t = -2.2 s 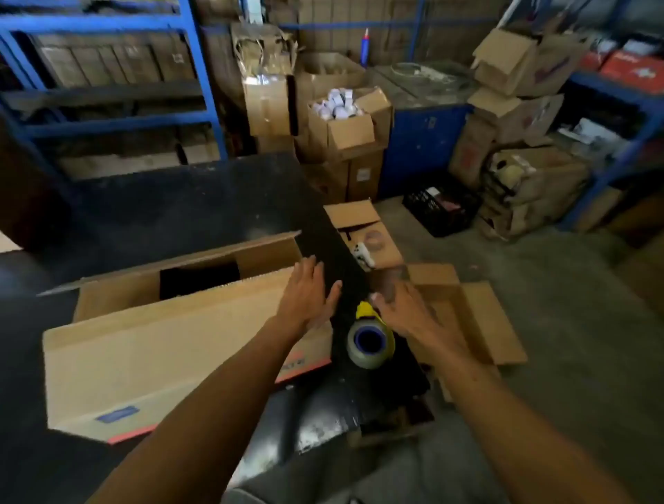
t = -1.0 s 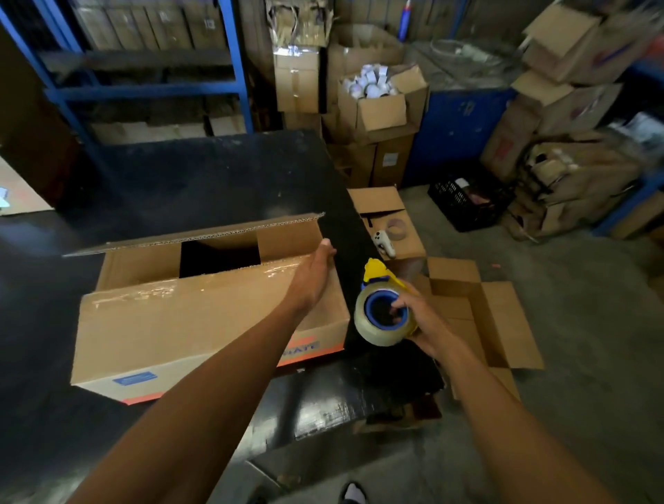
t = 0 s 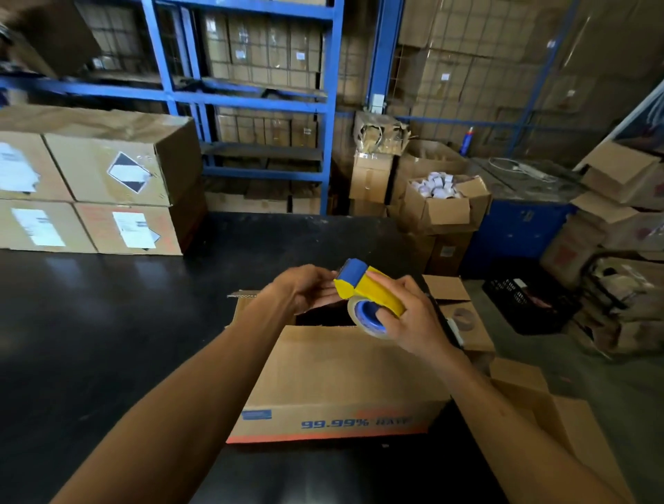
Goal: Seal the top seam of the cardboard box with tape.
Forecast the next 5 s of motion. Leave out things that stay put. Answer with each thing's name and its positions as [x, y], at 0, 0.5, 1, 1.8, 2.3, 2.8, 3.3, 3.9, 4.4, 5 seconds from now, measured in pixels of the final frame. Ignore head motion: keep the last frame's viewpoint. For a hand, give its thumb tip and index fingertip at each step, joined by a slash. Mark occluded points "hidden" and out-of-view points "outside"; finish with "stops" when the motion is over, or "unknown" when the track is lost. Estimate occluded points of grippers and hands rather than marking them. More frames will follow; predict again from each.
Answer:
brown Glodway cardboard box: [337, 372] [348, 354] [332, 354] [326, 353] [326, 353] [326, 353] [330, 354] [333, 353] [331, 353] [327, 355]
yellow and blue tape dispenser: [367, 297] [341, 278] [324, 309] [303, 307] [297, 311] [301, 313] [302, 316] [302, 318] [301, 320] [337, 325]
left hand: [333, 280]/[340, 281] [302, 269]/[307, 271] [290, 312]/[297, 308] [264, 308]/[267, 310] [218, 321]/[219, 323] [225, 331]/[229, 333] [225, 335]/[229, 337] [256, 338]/[240, 322] [276, 358]/[254, 325] [275, 357]/[252, 323]
right hand: [380, 308]/[374, 270] [347, 277]/[334, 251] [327, 308]/[317, 291] [309, 314]/[293, 289] [301, 314]/[282, 298] [302, 318]/[285, 300] [300, 321]/[284, 302] [300, 322]/[285, 304] [295, 323]/[281, 308] [339, 330]/[321, 315]

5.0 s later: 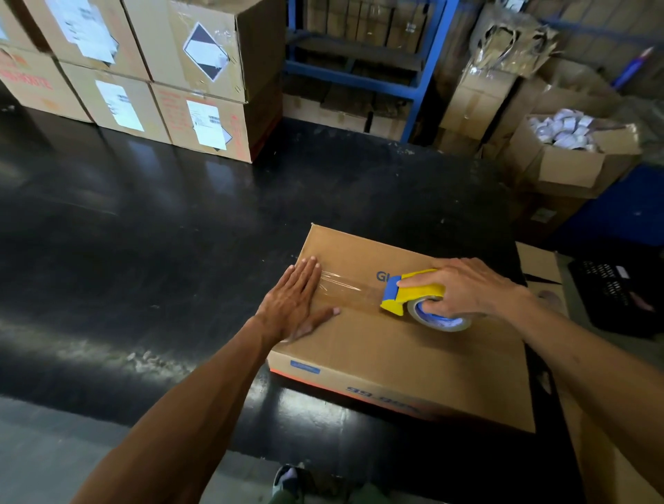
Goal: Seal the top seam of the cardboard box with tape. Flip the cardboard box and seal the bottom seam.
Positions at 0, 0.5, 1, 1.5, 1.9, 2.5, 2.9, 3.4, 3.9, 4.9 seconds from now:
brown Glodway cardboard box: [399, 327] [411, 331] [413, 336] [414, 336] [408, 333] [409, 336] [409, 334] [411, 336] [424, 340] [411, 323]
yellow and blue tape dispenser: [421, 298] [425, 301] [433, 306] [487, 313] [479, 316] [518, 321] [527, 329] [543, 334] [578, 358] [565, 321]
left hand: [337, 308]/[317, 262] [394, 332]/[375, 285] [392, 334]/[375, 284] [393, 335]/[377, 283] [445, 350]/[424, 297] [446, 351]/[426, 297] [489, 374]/[454, 308] [500, 378]/[465, 311] [509, 382]/[474, 312] [501, 374]/[479, 316]
right hand: [418, 300]/[399, 276] [415, 303]/[397, 283] [419, 303]/[403, 280] [478, 323]/[455, 294] [470, 323]/[449, 300] [511, 332]/[486, 303] [516, 337]/[492, 310] [536, 342]/[509, 314] [571, 369]/[546, 339] [561, 314]/[554, 282]

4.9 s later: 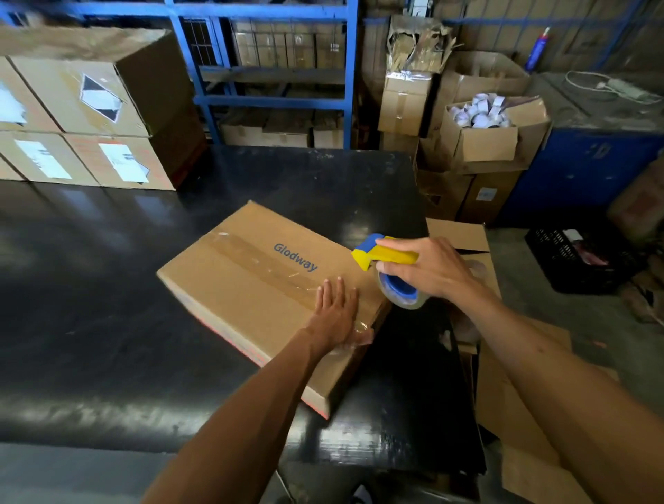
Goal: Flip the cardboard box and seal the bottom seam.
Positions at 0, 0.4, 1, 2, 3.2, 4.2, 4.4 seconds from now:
brown Glodway cardboard box: [282, 299] [285, 298] [280, 294] [252, 301] [252, 301] [264, 295] [264, 294]
yellow and blue tape dispenser: [389, 268] [340, 286] [302, 308] [265, 341] [272, 354] [268, 352] [267, 351]
left hand: [372, 332]/[353, 285] [307, 369]/[330, 319] [291, 364]/[315, 325] [241, 321]/[245, 323] [198, 342]/[201, 337] [212, 369]/[225, 334] [213, 369]/[227, 334]
right hand: [378, 262]/[380, 237] [326, 280]/[333, 254] [286, 303]/[299, 269] [260, 364]/[257, 314] [265, 372]/[252, 339] [260, 371]/[252, 339] [257, 371]/[251, 340]

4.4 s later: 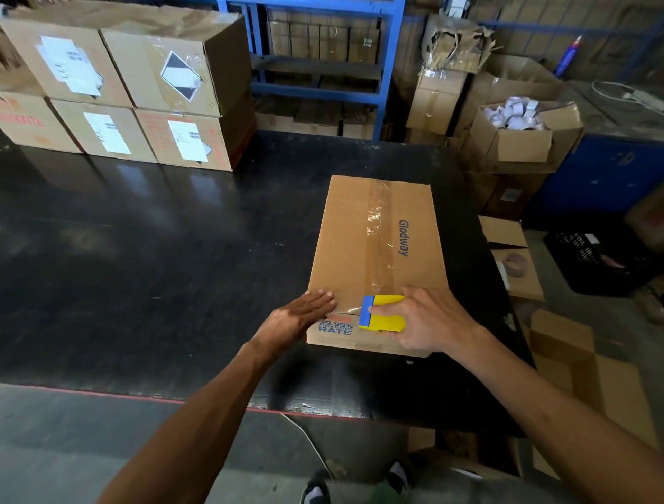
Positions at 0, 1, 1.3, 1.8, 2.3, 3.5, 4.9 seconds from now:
brown Glodway cardboard box: [378, 264] [380, 259] [379, 260] [381, 261] [389, 260] [393, 259] [348, 256]
yellow and blue tape dispenser: [388, 314] [418, 315] [418, 316] [478, 329] [482, 328] [514, 312] [449, 245]
left hand: [312, 334]/[333, 300] [379, 323]/[384, 293] [376, 323]/[382, 293] [377, 325]/[384, 292] [431, 325]/[429, 296] [455, 330]/[452, 314] [388, 309]/[378, 247]
right hand: [382, 330]/[369, 304] [413, 333]/[396, 305] [412, 332]/[397, 304] [478, 348]/[454, 311] [483, 347]/[459, 315] [521, 342]/[503, 313] [440, 235]/[447, 219]

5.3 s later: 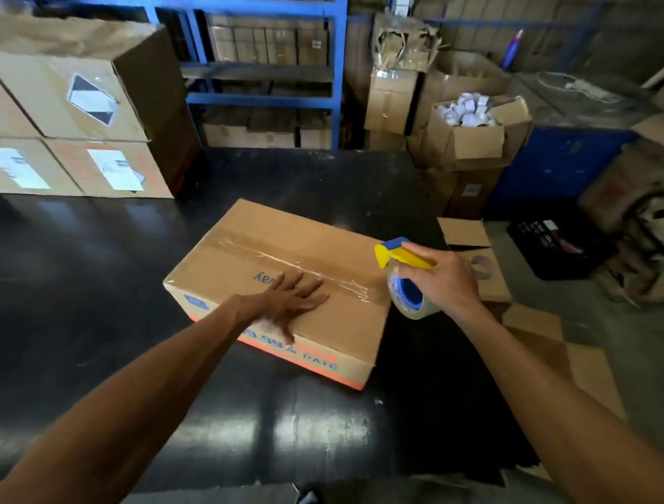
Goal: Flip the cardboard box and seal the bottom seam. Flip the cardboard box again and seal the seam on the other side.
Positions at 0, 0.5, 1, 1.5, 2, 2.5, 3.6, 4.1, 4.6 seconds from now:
brown Glodway cardboard box: [282, 289] [287, 282] [321, 266] [334, 274] stops
yellow and blue tape dispenser: [408, 274] [411, 271] [398, 275] [401, 277] [398, 297] [413, 288] [361, 320] [353, 322] [351, 324]
left hand: [291, 343]/[326, 290] [382, 338]/[350, 282] [374, 338]/[366, 280] [345, 342]/[360, 295] [343, 340]/[358, 291] [326, 258]/[349, 288] [269, 320]/[271, 320] [269, 324]/[272, 320] [269, 326]/[270, 323]
right hand: [393, 264]/[405, 241] [402, 263]/[415, 241] [389, 265]/[402, 243] [388, 267]/[401, 243] [390, 292]/[397, 264] [406, 303]/[410, 261] [359, 341]/[344, 311] [355, 346]/[336, 318] [349, 346]/[331, 318]

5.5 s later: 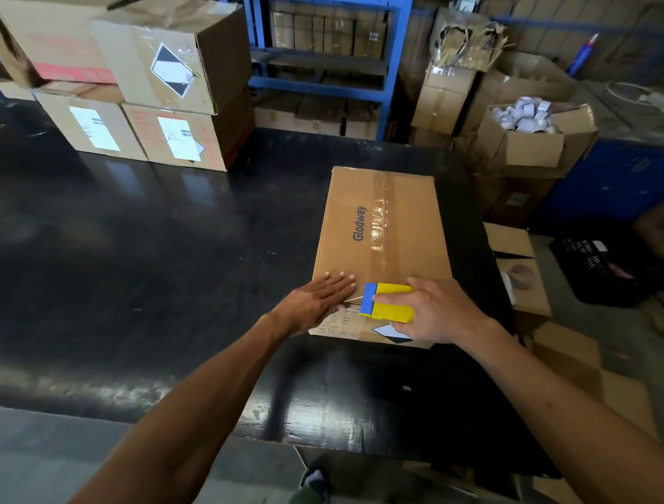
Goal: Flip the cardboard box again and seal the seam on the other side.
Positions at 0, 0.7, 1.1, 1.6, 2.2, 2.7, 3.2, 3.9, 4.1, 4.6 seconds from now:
yellow and blue tape dispenser: [392, 302] [393, 304] [434, 313] [428, 308] [434, 309] [475, 313] [478, 314] [486, 318] [487, 321] [498, 323]
left hand: [343, 305]/[351, 281] [336, 307]/[342, 281] [333, 307]/[342, 280] [381, 316]/[392, 288] [385, 311]/[393, 286] [401, 309]/[408, 282] [421, 315]/[427, 290] [422, 316]/[428, 288] [423, 315]/[429, 288] [462, 298]/[427, 266]
right hand: [389, 321]/[374, 292] [388, 323]/[374, 294] [432, 333]/[413, 303] [427, 324]/[407, 299] [433, 329]/[412, 299] [478, 332]/[452, 304] [481, 332]/[456, 304] [504, 351]/[481, 322] [499, 351]/[481, 328] [492, 329]/[481, 303]

